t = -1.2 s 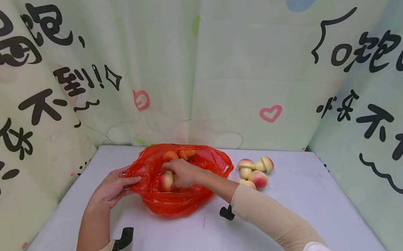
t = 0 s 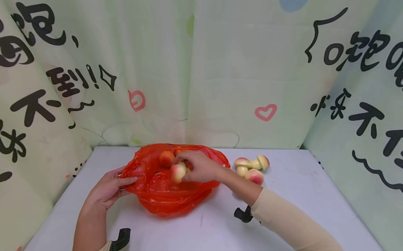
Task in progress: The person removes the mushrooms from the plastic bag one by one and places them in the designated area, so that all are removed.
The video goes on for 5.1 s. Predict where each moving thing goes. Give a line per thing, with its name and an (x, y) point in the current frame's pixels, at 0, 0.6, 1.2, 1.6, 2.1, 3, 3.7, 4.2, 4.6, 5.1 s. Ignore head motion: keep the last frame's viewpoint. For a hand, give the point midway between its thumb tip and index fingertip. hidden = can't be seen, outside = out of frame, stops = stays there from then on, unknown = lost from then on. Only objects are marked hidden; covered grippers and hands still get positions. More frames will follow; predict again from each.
red-capped toy mushroom: (179, 173) (188, 170) (202, 168) (210, 169) (217, 175) (229, 189) (230, 201) stops
right hand: (184, 170) (193, 167) (207, 166) (215, 167) (222, 173) (233, 188) (233, 199) stops

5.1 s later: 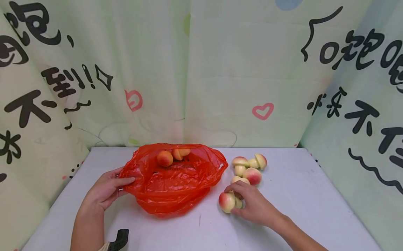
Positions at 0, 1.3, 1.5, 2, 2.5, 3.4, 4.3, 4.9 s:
right hand: (231, 201) (233, 198) (232, 198) (231, 193) (228, 181) (213, 166) (196, 157) (191, 155)

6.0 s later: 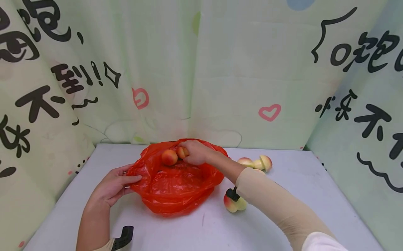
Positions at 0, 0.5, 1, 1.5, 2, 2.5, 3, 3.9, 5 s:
red-capped toy mushroom: (183, 152) (181, 152) (181, 153) (182, 156) (182, 156) (183, 159) (184, 163) (183, 167) (184, 170)
right hand: (187, 153) (186, 151) (184, 151) (185, 154) (186, 155) (185, 157) (185, 160) (185, 167) (187, 170)

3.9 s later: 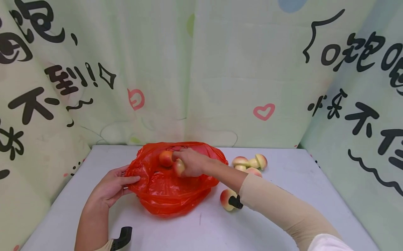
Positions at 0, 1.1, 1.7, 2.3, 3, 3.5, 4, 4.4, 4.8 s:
red-capped toy mushroom: (179, 167) (180, 170) (185, 171) (192, 171) (206, 170) (217, 172) (229, 177) (239, 184) (245, 188)
right hand: (182, 167) (184, 170) (188, 171) (194, 171) (208, 171) (219, 172) (231, 178) (240, 183) (247, 188)

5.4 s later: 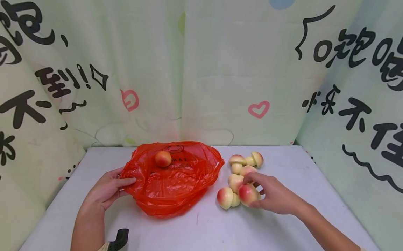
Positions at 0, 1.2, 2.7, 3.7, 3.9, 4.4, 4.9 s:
red-capped toy mushroom: (249, 194) (251, 201) stops
right hand: (249, 193) (252, 201) (247, 190) (224, 171) (219, 168) (211, 164) (197, 158)

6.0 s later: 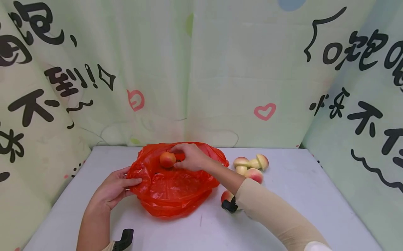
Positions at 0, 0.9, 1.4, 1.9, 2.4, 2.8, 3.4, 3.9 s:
red-capped toy mushroom: (167, 160) (167, 160) (166, 159) (166, 159) (168, 159) (171, 161) (180, 163) (185, 165)
right hand: (178, 158) (172, 160) (171, 160) (170, 158) (172, 158) (175, 160) (184, 163) (188, 166)

